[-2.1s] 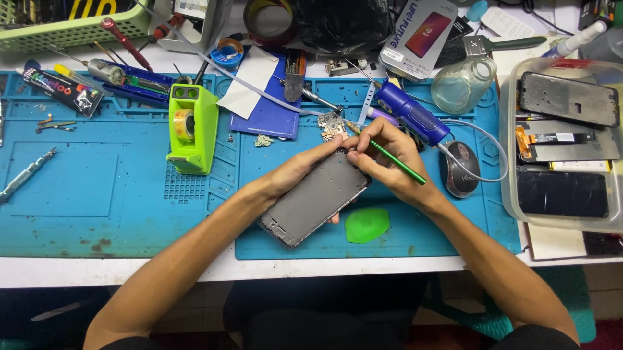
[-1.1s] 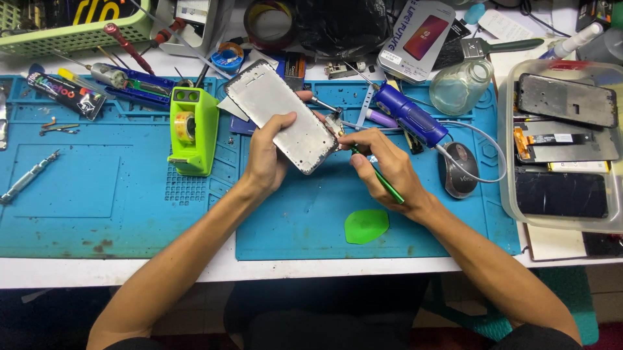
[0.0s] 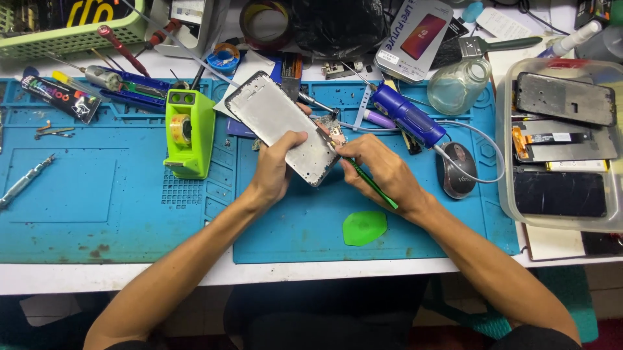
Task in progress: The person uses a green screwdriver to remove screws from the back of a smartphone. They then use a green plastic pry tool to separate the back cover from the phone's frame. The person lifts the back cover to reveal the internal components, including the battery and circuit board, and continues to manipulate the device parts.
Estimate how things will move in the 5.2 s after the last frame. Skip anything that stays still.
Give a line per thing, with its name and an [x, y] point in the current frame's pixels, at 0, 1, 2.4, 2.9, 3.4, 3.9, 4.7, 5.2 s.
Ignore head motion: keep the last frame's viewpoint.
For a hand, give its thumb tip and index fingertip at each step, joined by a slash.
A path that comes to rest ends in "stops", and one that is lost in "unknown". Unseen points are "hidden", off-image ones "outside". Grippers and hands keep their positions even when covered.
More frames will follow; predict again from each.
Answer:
phone chassis with smooth silver plate: [282, 128] [315, 154] [273, 122] [281, 128] [281, 127] [287, 131] [273, 123] [278, 129]
green-handled precision knife: [363, 175] [363, 170] [366, 182] [363, 179] [363, 180] [360, 173] [370, 187] [368, 185]
left hand: [315, 121]/[311, 110] [339, 161]/[342, 158] [302, 118]/[295, 106] [310, 122]/[304, 112] [308, 120]/[303, 112] [308, 131]/[309, 117] [297, 131]/[303, 107] [302, 133]/[307, 111]
right hand: [341, 160]/[335, 152] [342, 154]/[341, 146] [343, 160]/[339, 158] [341, 160]/[339, 157] [339, 160]/[336, 155] [341, 159]/[337, 150] [345, 166]/[340, 164] [343, 163]/[336, 162]

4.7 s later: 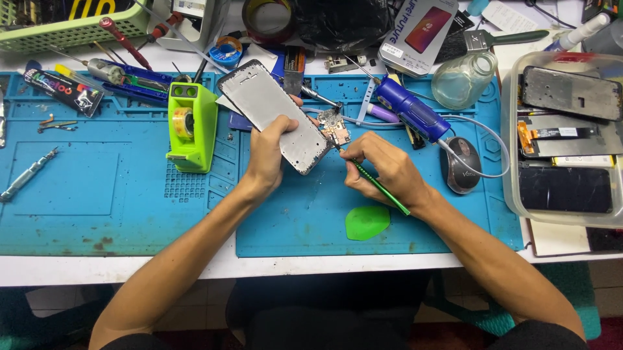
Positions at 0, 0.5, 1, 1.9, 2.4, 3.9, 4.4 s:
phone chassis with smooth silver plate: [275, 117] [281, 123] [301, 138] [341, 172] [316, 112] [285, 112] [306, 124]
green-handled precision knife: [373, 181] [371, 179] [372, 169] [398, 143] [418, 129] [365, 157] [375, 163]
small circuit board: [333, 127] [333, 127] [333, 127] [333, 127] [333, 127] [340, 142] [336, 140]
left hand: [300, 125]/[306, 101] [305, 127]/[310, 105] [329, 139]/[330, 130] [348, 196]/[368, 185] [311, 117]/[316, 100] [255, 72]/[308, 87] [293, 90]/[308, 90]
right hand: [348, 160]/[344, 158] [346, 157]/[340, 156] [349, 146]/[344, 144] [369, 120]/[365, 115] [401, 100]/[390, 105] [344, 156]/[357, 148] [345, 156]/[365, 156]

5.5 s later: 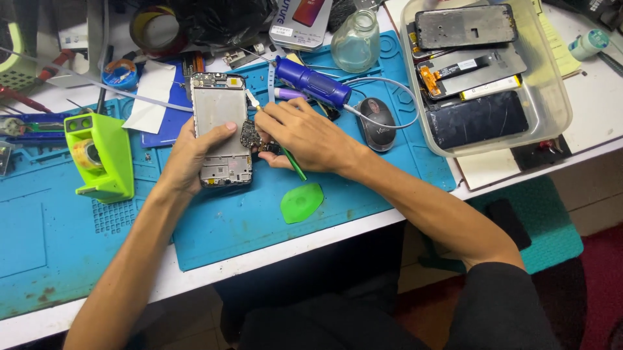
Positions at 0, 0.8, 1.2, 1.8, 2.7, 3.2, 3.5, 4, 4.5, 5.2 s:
phone chassis with smooth silver plate: [221, 129] [392, 85] [485, 75] [476, 101] stops
green-handled precision knife: [279, 141] [507, 122] [519, 130] [518, 40] [505, 15] [506, 33] [515, 26] [512, 27] [511, 27] [515, 19]
small circuit board: [257, 137] [477, 98] [504, 109] [496, 134] stops
left hand: [240, 123]/[229, 117] [379, 91]/[373, 63] [477, 62]/[485, 51] [436, 45]/[458, 4] [431, 74]/outside [418, 70]/[470, 2] [420, 69]/[469, 0] [421, 72]/outside [431, 79]/[475, 14] [429, 67]/[479, 4]
right hand: [260, 152]/[266, 135] [461, 116]/[496, 107] [490, 122]/[520, 122] [497, 52]/[517, 32] [486, 45]/[503, 14] [471, 72]/[504, 31] [472, 62]/[511, 27] [479, 53]/[511, 20] [478, 53]/[510, 22] [469, 49]/[512, 14]

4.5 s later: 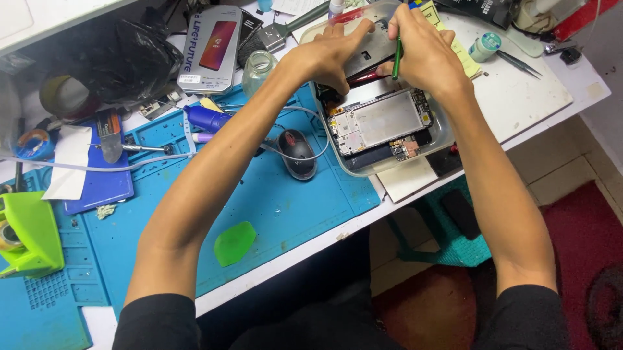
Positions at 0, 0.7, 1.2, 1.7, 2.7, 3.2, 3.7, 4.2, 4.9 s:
green-handled precision knife: [398, 45] [396, 40] [352, 49] [195, 187] [180, 187] [177, 191] [175, 185] [186, 172] [188, 210]
worn gray phone midframe with rectangular hole: [361, 51] [359, 45] [308, 51] [161, 191] [155, 203] [149, 204] [141, 197] [95, 176] [41, 164]
red phone back cover: [364, 75] [358, 70] [309, 80] [161, 216] [144, 227] [143, 225] [136, 222] stops
left hand: [342, 99]/[368, 34] [336, 89]/[365, 27] [288, 99]/[314, 19] [163, 231]/[164, 159] [168, 244]/[138, 173] [161, 237]/[134, 177] [147, 223]/[115, 174] [108, 205]/[48, 158] [72, 183]/outside
right hand: [377, 71]/[396, 40] [365, 70]/[391, 36] [322, 80]/[347, 36] [189, 208]/[189, 174] [175, 220]/[181, 188] [174, 222]/[175, 188] [170, 222]/[175, 179] [169, 174]/[185, 169] [173, 202]/[165, 197]

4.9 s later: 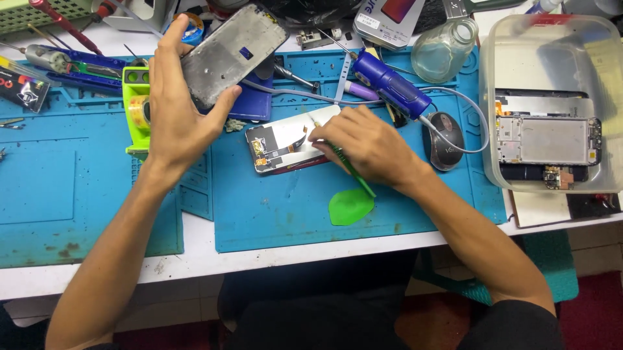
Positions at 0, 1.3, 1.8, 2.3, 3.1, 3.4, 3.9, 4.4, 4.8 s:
green-handled precision knife: [346, 160] [334, 144] [334, 144] [334, 144] [334, 144] [334, 144] [366, 134] [374, 146] [374, 146]
worn gray phone midframe with rectangular hole: [232, 56] [214, 49] [220, 50] [225, 54] [234, 63] [248, 77] stops
silver-backed display panel with flex cable: [295, 139] [295, 139] [295, 139] [295, 139] [295, 139] [295, 139] [295, 139] [300, 140] [295, 122]
silver precision screwdriver: [292, 77] [286, 77] [300, 99] [313, 72] [324, 43] [347, 98] [360, 114] [368, 105] [373, 95]
small orange and black blade case: hidden hidden hidden [297, 83] [299, 69] stops
left hand: [237, 88]/[186, 20] [231, 76]/[159, 19] [233, 78]/[167, 20] [239, 82]/[173, 26] [246, 89]/[193, 35] [256, 103]/[224, 54] [281, 126]/[264, 76] [292, 167]/[302, 114] [283, 159]/[274, 101]
right hand: [317, 146]/[314, 137] [316, 73]/[322, 90] [330, 102]/[318, 94] [322, 80]/[323, 68] [336, 64]/[333, 53] [332, 120]/[338, 105] [363, 137]/[361, 106] [354, 119]/[362, 100] [357, 107]/[367, 94]

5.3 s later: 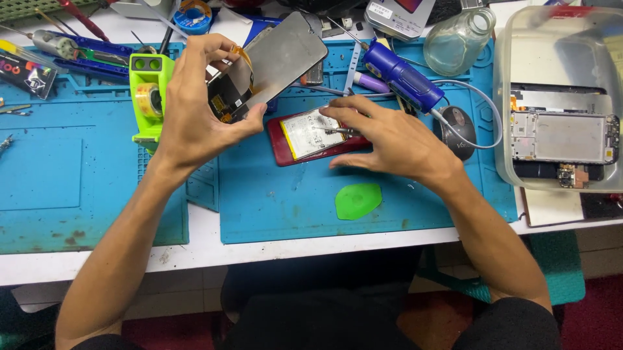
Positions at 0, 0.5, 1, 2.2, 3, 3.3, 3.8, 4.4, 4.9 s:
worn gray phone midframe with rectangular hole: [257, 65] [257, 65] [257, 65] [258, 71] [299, 95] [288, 73] [298, 66] [299, 48] [246, 38]
silver-backed display panel with flex cable: [267, 69] [248, 57] [313, 122] [327, 158] stops
white phone battery with yellow edge: [313, 133] [315, 163] [314, 190] stops
silver precision screwdriver: [349, 131] [341, 144] [365, 127] [371, 97] [355, 104] [353, 102] [355, 100] [370, 87] [424, 79]
left hand: [265, 105]/[235, 54] [248, 92]/[212, 41] [303, 149]/[293, 113] [265, 103]/[240, 51] [296, 132]/[285, 81] [287, 109]/[272, 60] [288, 104]/[291, 57] [271, 74]/[292, 59] [261, 70]/[223, 30]
right hand: [334, 167]/[323, 109] [343, 182]/[330, 139] [347, 131]/[345, 131] [360, 104]/[364, 91] [350, 114]/[350, 97] [350, 113]/[349, 96] [350, 110]/[350, 94] [363, 92]/[364, 77] [401, 87]/[433, 77]

